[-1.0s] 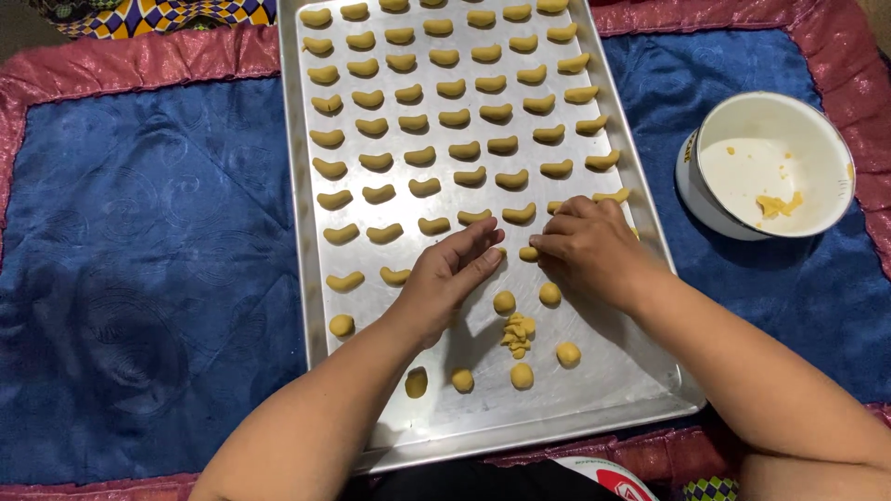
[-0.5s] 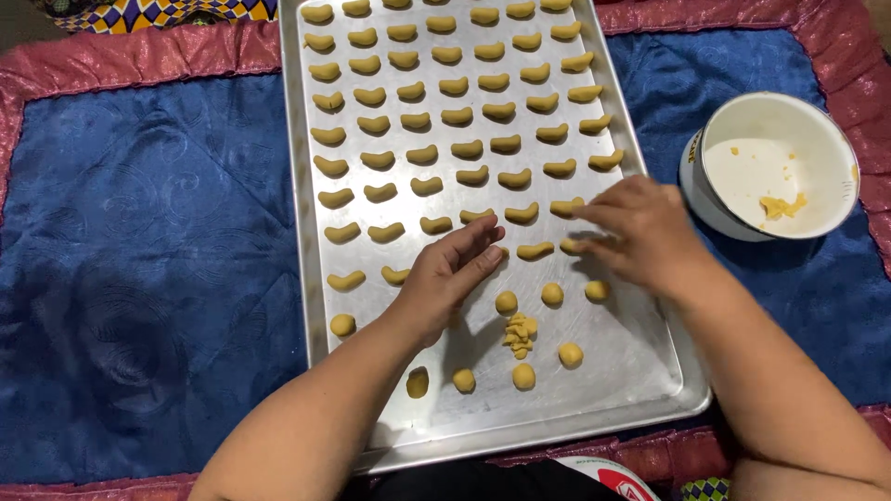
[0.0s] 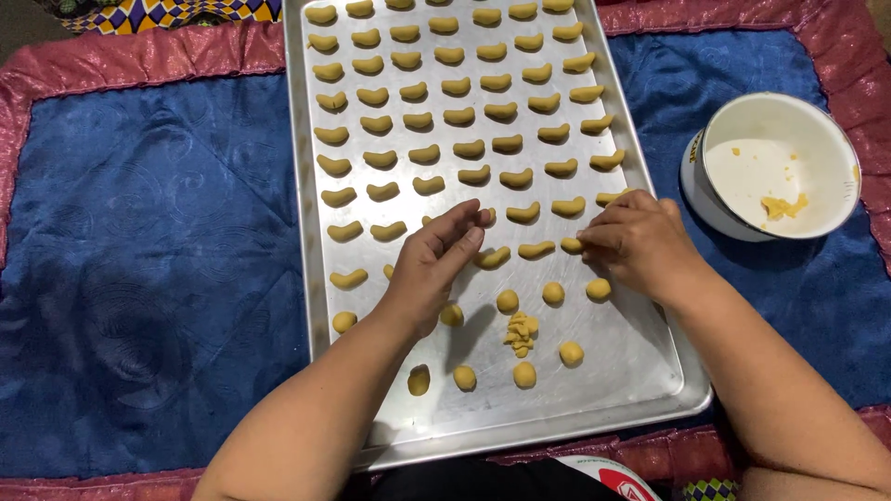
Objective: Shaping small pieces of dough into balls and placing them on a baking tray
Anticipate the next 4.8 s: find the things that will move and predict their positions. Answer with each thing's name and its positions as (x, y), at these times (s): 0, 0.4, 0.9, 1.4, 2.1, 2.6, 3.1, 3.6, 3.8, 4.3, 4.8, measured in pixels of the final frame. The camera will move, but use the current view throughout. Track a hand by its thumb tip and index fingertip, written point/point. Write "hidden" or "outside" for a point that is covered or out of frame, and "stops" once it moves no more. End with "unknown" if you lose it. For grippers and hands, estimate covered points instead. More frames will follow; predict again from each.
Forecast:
yellow crescent dough piece: (574, 245) (510, 297) (466, 293) hidden hidden hidden hidden (459, 287) (458, 291) (515, 264) (562, 243)
left hand: (480, 233)/(477, 203) (486, 237)/(495, 214) (412, 221)/(493, 221) (375, 221)/(487, 196) (394, 239)/(484, 196) (394, 260)/(472, 215) (379, 247)/(486, 189) (371, 236)/(474, 202) (371, 239)/(472, 198) (463, 241)/(457, 200) (473, 237)/(449, 209)
right hand: (582, 253)/(581, 240) (521, 302)/(511, 283) (496, 270)/(465, 262) (463, 249)/(460, 186) (454, 239)/(516, 162) (436, 274)/(499, 198) (431, 294)/(503, 173) (461, 316)/(466, 264) (462, 314)/(464, 292) (461, 300)/(459, 309) (567, 249)/(568, 237)

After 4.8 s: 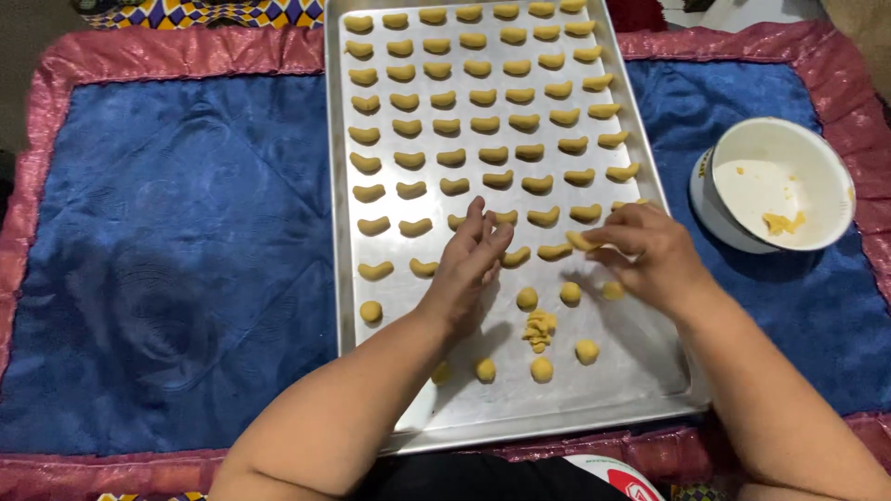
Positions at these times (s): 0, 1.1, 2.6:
small yellow dough ball: (569, 292) (569, 292) (471, 285)
left hand: (507, 226)/(478, 205) (520, 230)/(483, 201) (465, 204)/(526, 215)
right hand: (587, 247)/(589, 236) (597, 262)/(595, 235) (546, 335)/(531, 330)

